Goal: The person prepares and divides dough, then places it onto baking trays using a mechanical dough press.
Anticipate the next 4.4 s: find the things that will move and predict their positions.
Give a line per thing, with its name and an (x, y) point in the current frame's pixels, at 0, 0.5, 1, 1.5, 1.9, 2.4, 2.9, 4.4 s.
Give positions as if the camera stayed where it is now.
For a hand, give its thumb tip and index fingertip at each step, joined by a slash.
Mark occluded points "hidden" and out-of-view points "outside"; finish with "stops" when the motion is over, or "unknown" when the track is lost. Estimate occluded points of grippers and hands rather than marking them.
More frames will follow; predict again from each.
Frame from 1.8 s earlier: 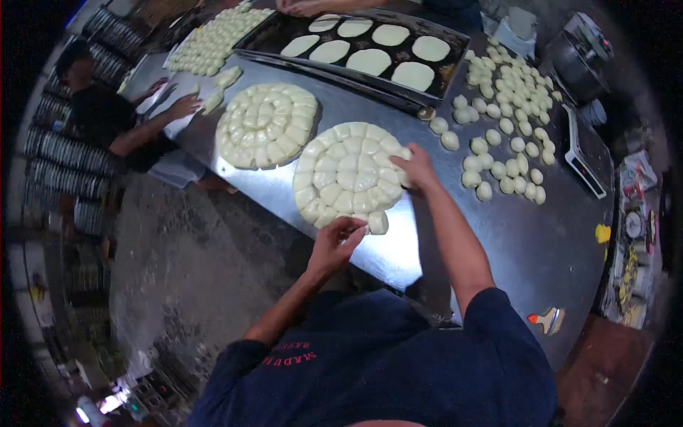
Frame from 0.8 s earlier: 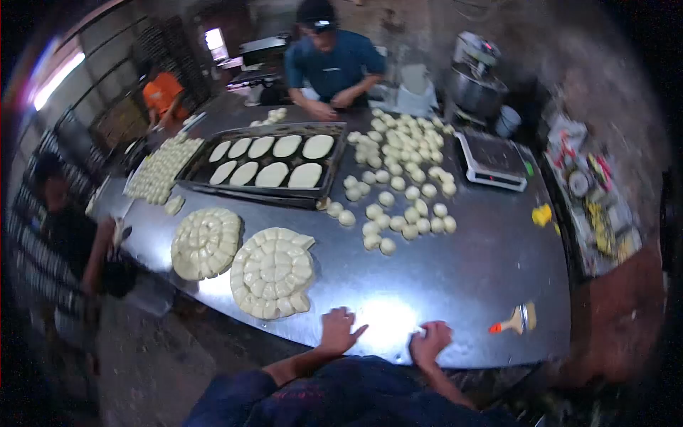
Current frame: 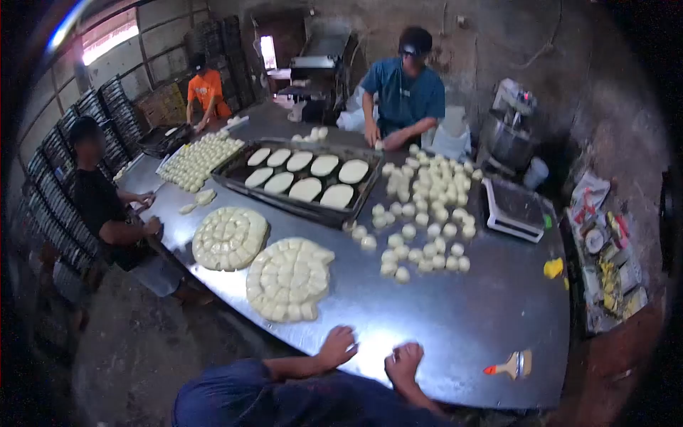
round dough ball: hidden hidden (328, 338) (380, 213) hidden hidden hidden hidden
round dough ball: hidden hidden hidden hidden hidden (401, 310) hidden (492, 262)
left hand: (356, 346)/(353, 339) (364, 346)/(363, 343) (328, 345)/(334, 335) (280, 268)/(282, 258) (308, 278)/(303, 264) (382, 289)/(379, 306) (359, 297)/(356, 296) (367, 328)/(360, 303)
right hand: (394, 356)/(397, 352) (378, 333)/(381, 332) (423, 233)/(434, 226) (372, 214)/(384, 204) (305, 263)/(315, 264) (402, 318)/(405, 292) (443, 324)/(447, 323) (377, 338)/(378, 314)

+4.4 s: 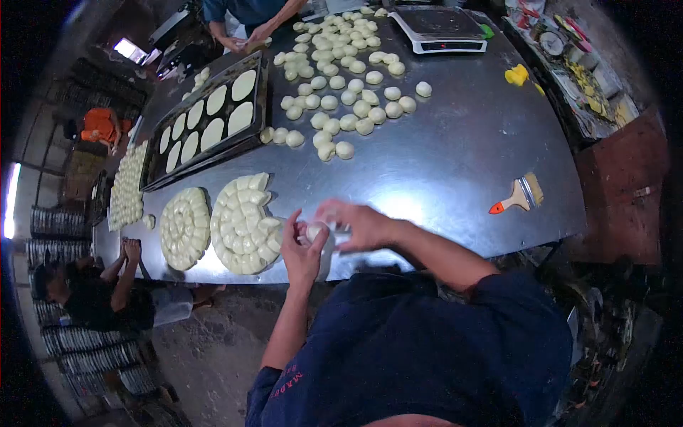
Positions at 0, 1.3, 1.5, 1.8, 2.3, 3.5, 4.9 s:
metal baking tray with ten flat dough ovals: (201, 128) (190, 138) (186, 134) (180, 143) (169, 169) (206, 373) (258, 264)
left hand: (323, 234)/(301, 213) (248, 331)/(252, 332) (254, 352)/(258, 356) (227, 331)/(232, 334) (166, 235)/(186, 227) (179, 328)/(202, 315) (216, 176)/(240, 183)
right hand: (335, 243)/(322, 216) (223, 148)/(227, 138) (221, 145)/(231, 139) (203, 144)/(213, 139) (174, 177)/(184, 174) (191, 421)/outside (223, 296)/(225, 298)

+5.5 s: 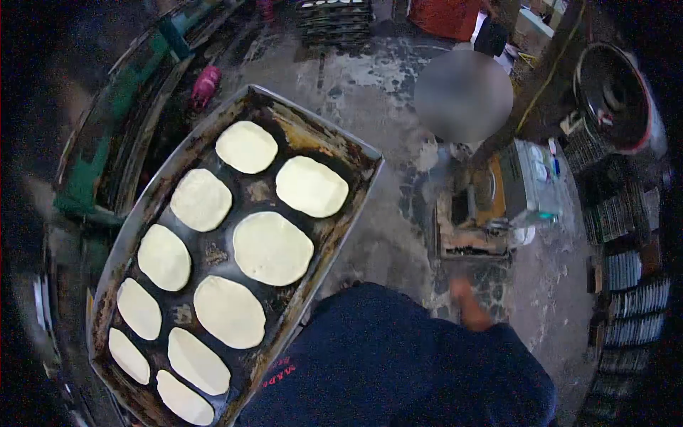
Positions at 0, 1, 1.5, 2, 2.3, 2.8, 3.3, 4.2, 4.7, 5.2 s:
metal baking tray with ten flat dough ovals: (211, 265) (204, 302) (191, 297) (188, 299) (216, 361) (257, 338) (257, 316) (225, 234) (214, 243) (214, 243)
left hand: (186, 342)/(194, 333) (177, 417)/(184, 402) outside outside unknown
right hand: (451, 282)/(453, 277) (422, 276)/(416, 274) (301, 336)/(280, 332) (269, 392)/(270, 391) outside (334, 321)/(336, 323) (314, 265)/(313, 263) (438, 246)/(429, 244) (476, 225)/(468, 228) unknown

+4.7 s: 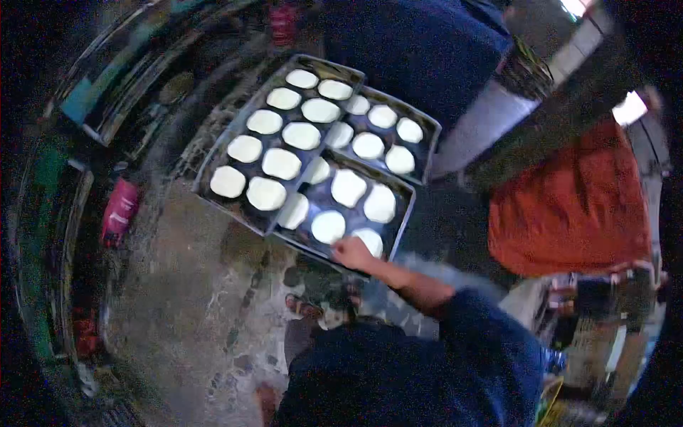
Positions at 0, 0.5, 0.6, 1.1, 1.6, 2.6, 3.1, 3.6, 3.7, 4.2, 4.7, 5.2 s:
left hand: (264, 377)/(262, 372) outside outside outside outside outside unknown
right hand: (337, 251)/(337, 249) outside outside outside outside unknown

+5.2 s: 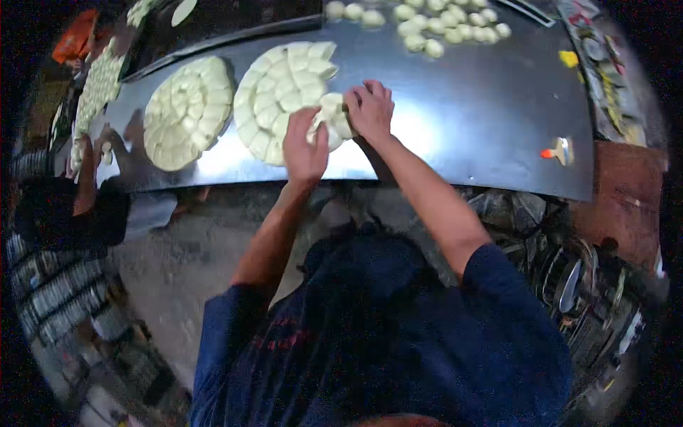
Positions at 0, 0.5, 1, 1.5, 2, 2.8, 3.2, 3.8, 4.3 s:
round dough ball: (339, 115) (433, 128) (532, 161) (498, 147) (502, 109) (500, 48) hidden hidden hidden
round dough ball: hidden hidden (329, 138) hidden hidden (385, 61) (388, 56) stops
left hand: (322, 129)/(317, 113) (360, 139)/(337, 120) (404, 116)/(392, 129) (427, 129)/(424, 126) (439, 119)/(438, 118) (412, 55)/(408, 39) (352, 122)/(349, 119) (323, 152)/(322, 174) (317, 124)/(310, 144)
right hand: (346, 103)/(357, 87) (423, 124)/(418, 116) (527, 161)/(528, 153) (493, 137)/(496, 134) (476, 117)/(478, 116) (497, 43)/(502, 35) (469, 7)/(472, 4) (469, 22)/(463, 14) (497, 131)/(498, 121)

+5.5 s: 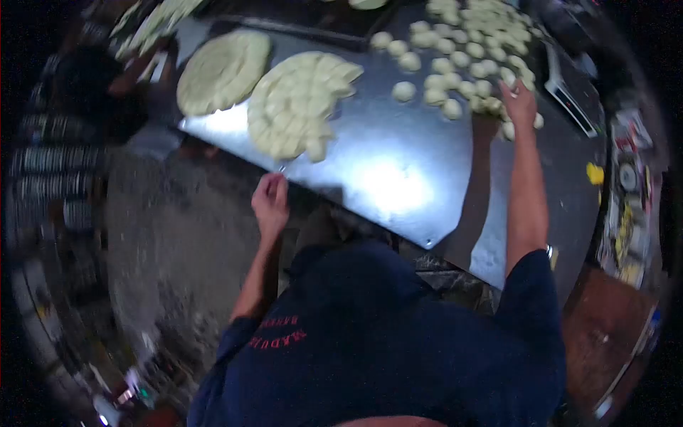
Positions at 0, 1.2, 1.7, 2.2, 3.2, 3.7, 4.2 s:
round dough ball: hidden (491, 242) (474, 220) (434, 204) (495, 145) stops
round dough ball: hidden hidden (361, 176) (379, 156) (432, 95) hidden hidden
lump of pale dough: hidden hidden hidden (306, 148) (306, 148) (300, 174) (494, 202)
left hand: (283, 179)/(282, 177) (384, 151)/(365, 157) (379, 167)/(376, 162) (409, 195)/(411, 192) (300, 151)/(297, 170) (301, 173)/(287, 167) (480, 206)/(478, 182)
right hand: (503, 83)/(518, 79) (500, 253)/(503, 247) (483, 211)/(487, 211) (454, 208)/(457, 209) (413, 103)/(424, 80) (433, 209)/(431, 204) (507, 205)/(514, 194)

